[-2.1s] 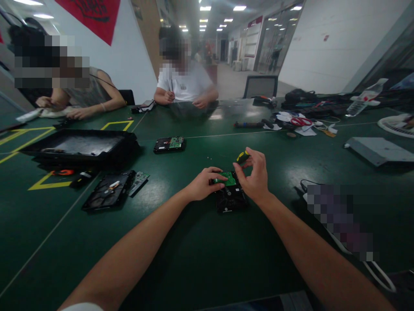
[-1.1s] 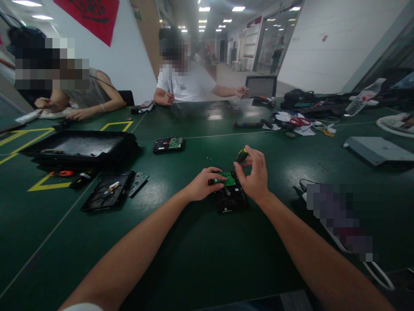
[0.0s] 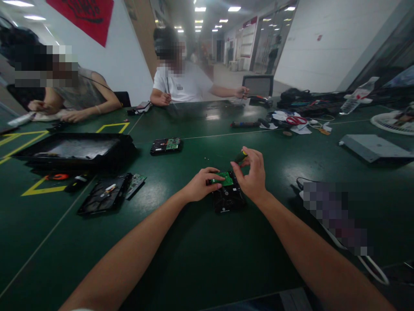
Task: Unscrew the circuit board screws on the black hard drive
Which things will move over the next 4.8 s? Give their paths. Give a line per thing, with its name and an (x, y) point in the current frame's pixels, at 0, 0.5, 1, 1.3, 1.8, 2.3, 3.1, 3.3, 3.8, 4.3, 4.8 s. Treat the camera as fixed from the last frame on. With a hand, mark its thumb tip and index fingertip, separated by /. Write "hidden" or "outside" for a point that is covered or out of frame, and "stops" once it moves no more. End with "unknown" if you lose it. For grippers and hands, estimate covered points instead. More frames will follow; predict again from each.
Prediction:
right hand: (235, 164)/(243, 146) (235, 165)/(242, 146) (236, 165)/(243, 146) (235, 165)/(242, 146) (235, 165)/(241, 146) (235, 164)/(240, 147) (239, 163)/(238, 152) stops

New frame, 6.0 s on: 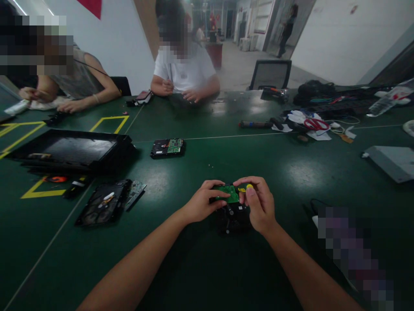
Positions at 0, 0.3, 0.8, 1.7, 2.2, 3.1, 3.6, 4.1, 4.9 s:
right hand: (249, 188)/(242, 183) (247, 186)/(239, 181) (251, 182)/(239, 177) (253, 183)/(245, 182) (252, 183)/(245, 181) (253, 183)/(245, 180) stops

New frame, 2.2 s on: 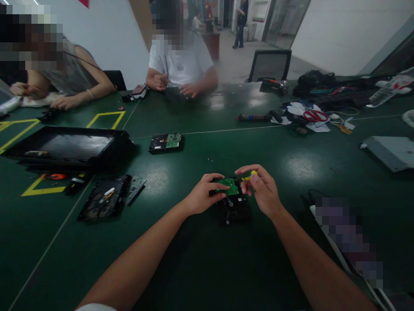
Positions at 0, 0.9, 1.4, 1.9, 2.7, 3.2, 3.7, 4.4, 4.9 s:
right hand: (251, 174)/(243, 173) (252, 173)/(244, 171) (254, 172)/(243, 172) (255, 173)/(240, 171) (255, 173)/(240, 173) (259, 170)/(241, 169) (252, 174)/(244, 172) (255, 173)/(242, 169) (255, 173)/(241, 170)

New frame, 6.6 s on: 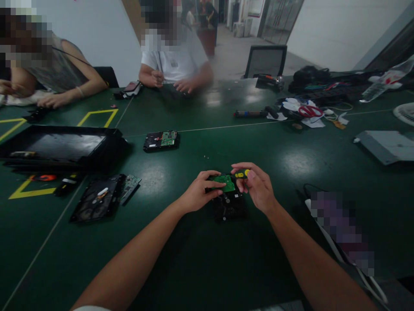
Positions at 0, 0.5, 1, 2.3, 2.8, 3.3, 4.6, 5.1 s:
yellow and black screwdriver: (238, 175) (240, 175) (241, 175) (240, 173) (242, 172) (252, 167) (251, 172) (217, 164)
left hand: (220, 192)/(226, 185) (219, 192)/(226, 186) (220, 192)/(227, 186) (219, 192)/(226, 185) (219, 192)/(226, 186) (220, 192)/(226, 185) (195, 167)/(199, 175) (195, 166)/(203, 172)
right hand: (249, 171)/(235, 168) (250, 170)/(238, 169) (246, 172)/(240, 170) (247, 170)/(239, 169) (251, 168)/(238, 165) (267, 161)/(253, 161) (248, 150)/(244, 160) (206, 148)/(209, 152)

